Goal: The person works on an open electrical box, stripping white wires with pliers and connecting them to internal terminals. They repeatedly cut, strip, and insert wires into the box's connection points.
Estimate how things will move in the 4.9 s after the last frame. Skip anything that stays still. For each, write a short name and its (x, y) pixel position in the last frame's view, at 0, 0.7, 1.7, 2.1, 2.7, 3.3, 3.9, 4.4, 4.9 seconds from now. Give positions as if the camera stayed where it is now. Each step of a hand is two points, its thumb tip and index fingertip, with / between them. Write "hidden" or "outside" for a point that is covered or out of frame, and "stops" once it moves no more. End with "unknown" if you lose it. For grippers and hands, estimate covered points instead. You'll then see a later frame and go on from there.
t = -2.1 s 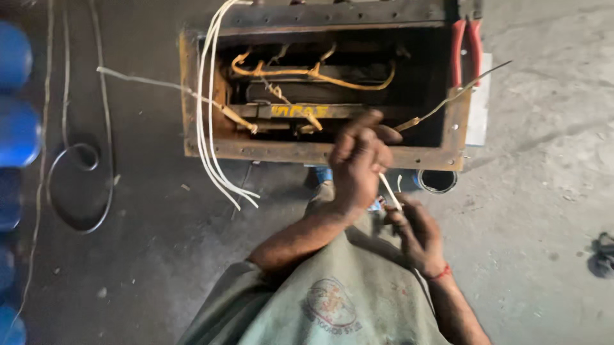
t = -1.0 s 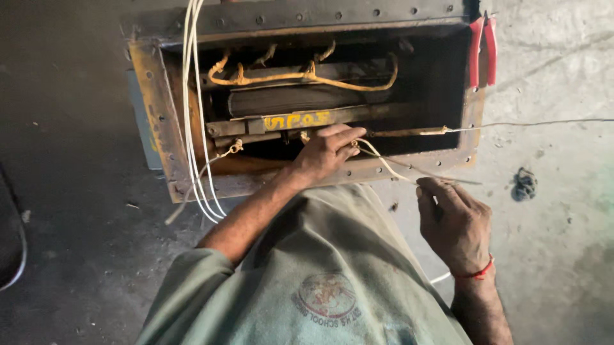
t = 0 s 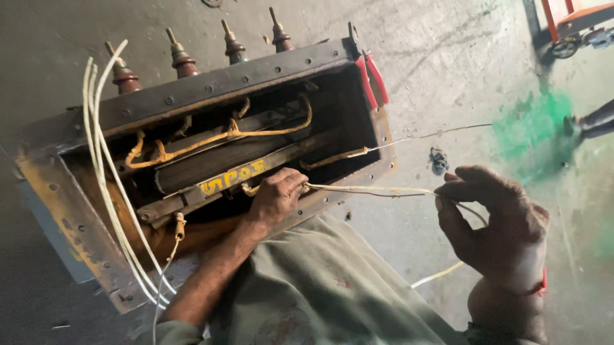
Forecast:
red-handled pliers: (367, 71) (367, 71) (392, 69) (453, 208) (438, 202) (424, 205) (429, 250) (383, 224) (392, 142)
white wire sleeve: (441, 195) (392, 232) (393, 215) (406, 165) (482, 155) (469, 181) (511, 228) (414, 269) (462, 259)
white wire sleeve: hidden hidden hidden hidden hidden hidden hidden (469, 169) (455, 175)
paper-wrapped lead wire: (309, 186) (274, 192) stops
left hand: (304, 186)/(306, 178) (375, 259)/(388, 237) (373, 248)/(368, 246) (375, 178)/(371, 180) (437, 174)/(429, 174) (427, 204)/(423, 201) (466, 262)/(488, 252) (419, 229)/(433, 206) (456, 313)/(494, 321)
right hand: (443, 193)/(469, 170) (393, 249)/(394, 223) (397, 90)/(393, 90) (446, 233)/(447, 219) (434, 236)/(414, 215) (416, 227)/(418, 214) (414, 257)/(405, 241) (381, 236)/(378, 228) (374, 169)/(399, 148)

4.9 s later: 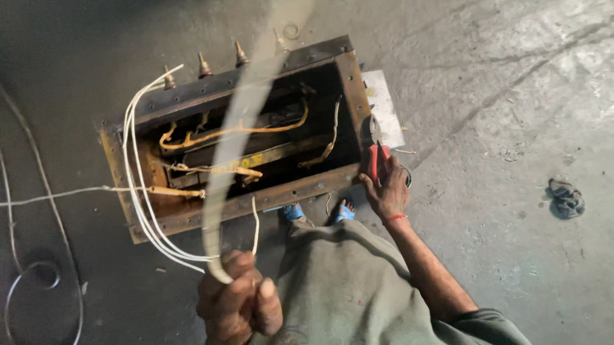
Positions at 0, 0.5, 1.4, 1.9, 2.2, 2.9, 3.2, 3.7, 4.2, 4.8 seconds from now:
white wire sleeve: (256, 226) (242, 249) (336, 216) (236, 241) (246, 224) (278, 171) (269, 135) (265, 155) (214, 180) (211, 139)
white wire sleeve: (228, 149) (73, 208) (129, 169) (189, 98) (199, 81) (219, 99) (216, 98) (217, 98) (210, 97) (213, 103)
paper-wrapped lead wire: (225, 170) (225, 170) (225, 170) (231, 172) (232, 169) (245, 178) (240, 179) (239, 178) (236, 176) (244, 172)
left hand: (260, 282)/(234, 273) (212, 305)/(150, 284) (208, 224)/(184, 210) (229, 179)/(218, 172) (229, 174)/(219, 169) (244, 183)/(235, 175) (237, 183)/(235, 178) (237, 182)/(233, 178) (233, 181)/(231, 176) (238, 178)/(243, 169)
right hand: (362, 179)/(394, 158) (370, 198)/(402, 167) (292, 204)/(285, 188) (221, 171)/(207, 161) (308, 171)/(314, 155) (257, 171)/(264, 158) (252, 167)/(263, 149) (256, 167)/(261, 151) (219, 170)/(214, 160) (211, 162)/(214, 150)

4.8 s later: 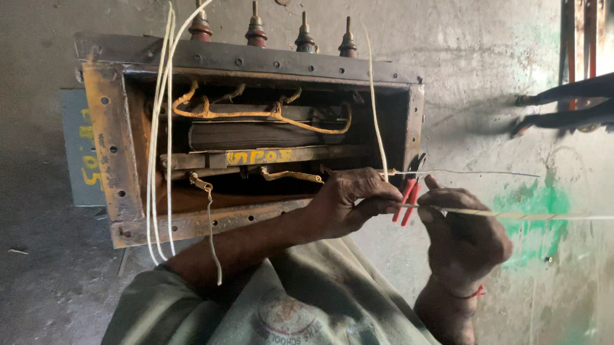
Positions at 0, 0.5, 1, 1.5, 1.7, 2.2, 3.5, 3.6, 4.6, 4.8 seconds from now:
white wire sleeve: (518, 217) (454, 206) (368, 189) (438, 200) (426, 202) (425, 203) (412, 205) (409, 203) (388, 208) (376, 211)
white wire sleeve: (373, 105) (335, 105) (304, 83) (286, 85) (287, 84) (293, 88) (297, 95) (296, 95) (300, 92) (295, 92)
paper-wrapped lead wire: (395, 204) (341, 187) (319, 178) stops
left hand: (392, 210)/(395, 200) (345, 196)/(353, 181) (329, 193)/(339, 154) (324, 181)/(327, 148) (325, 183)/(326, 148) (324, 183)/(327, 149) stops
right hand: (420, 202)/(437, 195) (365, 200)/(382, 168) (350, 185)/(354, 184) (351, 182)/(353, 176) (333, 182)/(344, 177) (343, 183)/(343, 180) (335, 185)/(336, 181) (331, 183)/(337, 182) (328, 186)/(346, 182) (342, 192)/(347, 188)

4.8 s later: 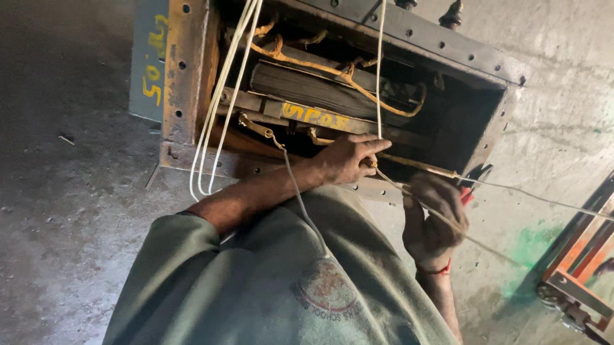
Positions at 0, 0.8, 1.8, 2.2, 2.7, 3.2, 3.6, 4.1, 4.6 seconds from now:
white wire sleeve: (451, 222) (431, 204) (427, 202) (480, 202) stops
white wire sleeve: (379, 67) (371, 55) (391, 64) (337, 90) (457, 157) (491, 251) (516, 189) (478, 172) (532, 130)
paper-wrapped lead wire: (373, 166) (366, 162) (378, 170) (375, 140) stops
paper-wrapped lead wire: (286, 158) (286, 158) (286, 158) (286, 158) (286, 158) (286, 158) (308, 130) (300, 131) (313, 133)
left hand: (376, 171)/(390, 143) (370, 170)/(384, 139) (388, 175)/(394, 155) (385, 194)/(396, 183) (335, 258)/(352, 251) (325, 235)/(337, 237) (302, 145)/(285, 86) (306, 132)/(307, 113) (299, 140)/(304, 104)
right hand: (407, 190)/(415, 187) (405, 190)/(416, 184) (403, 200)/(419, 193) (403, 237)/(416, 220) (386, 262)/(388, 245) (378, 257)/(378, 250) (377, 176)/(372, 165) (322, 145)/(324, 138) (348, 146)/(351, 135)

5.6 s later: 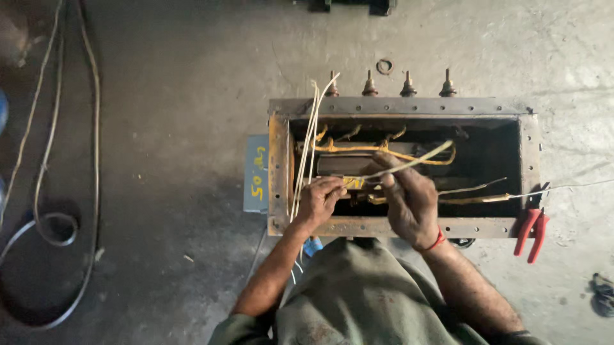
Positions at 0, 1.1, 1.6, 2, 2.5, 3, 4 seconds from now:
white wire sleeve: (417, 161) (500, 189) (412, 279) (322, 258) (291, 228) (496, 245) (413, 160)
paper-wrapped lead wire: (349, 184) (331, 173) (335, 190) (335, 190) (335, 190) (357, 181) (377, 188)
left hand: (344, 189)/(342, 182) (339, 192)/(322, 159) (298, 229)/(317, 223) (228, 220)/(244, 219) (277, 252)/(276, 213) (340, 198)/(344, 180) (329, 187)/(322, 181)
right hand: (384, 176)/(376, 156) (402, 179)/(392, 174) (387, 278)/(375, 266) (429, 305)/(414, 299) (378, 278)/(373, 271) (412, 220)/(411, 206) (366, 175)/(366, 167)

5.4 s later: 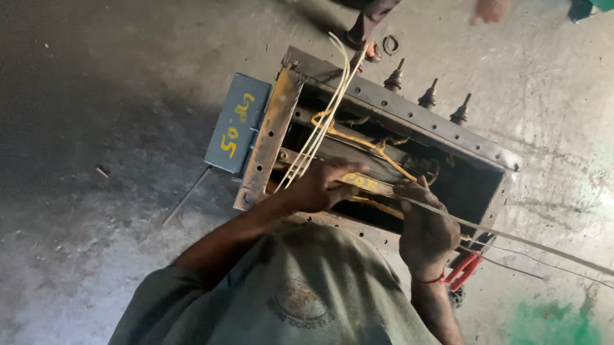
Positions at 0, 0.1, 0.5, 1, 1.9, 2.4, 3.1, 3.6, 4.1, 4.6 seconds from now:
white wire sleeve: (508, 237) (500, 232) (480, 215) (479, 200) (482, 218) (484, 215) (481, 216) (464, 218) (456, 224) (438, 218)
paper-wrapped lead wire: (369, 191) (371, 189) (382, 187) (388, 189) (387, 192) (391, 192) (390, 192) (384, 194) (371, 192) (351, 185)
left hand: (358, 189)/(366, 166) (363, 197)/(370, 180) (372, 185)/(378, 171) (383, 196)/(387, 180) (390, 190)/(384, 178) (390, 188)/(392, 181) (386, 191)/(390, 182) (378, 197)/(392, 179) (363, 202)/(387, 154) (343, 190)/(352, 173)
right hand: (407, 194)/(404, 190) (405, 190)/(401, 185) (417, 189)/(421, 179) (424, 182)/(424, 179) (421, 191)/(427, 187) (423, 189)/(426, 185) (412, 185)/(418, 173) (399, 186)/(407, 172) (383, 194)/(395, 184) (378, 198)/(389, 180)

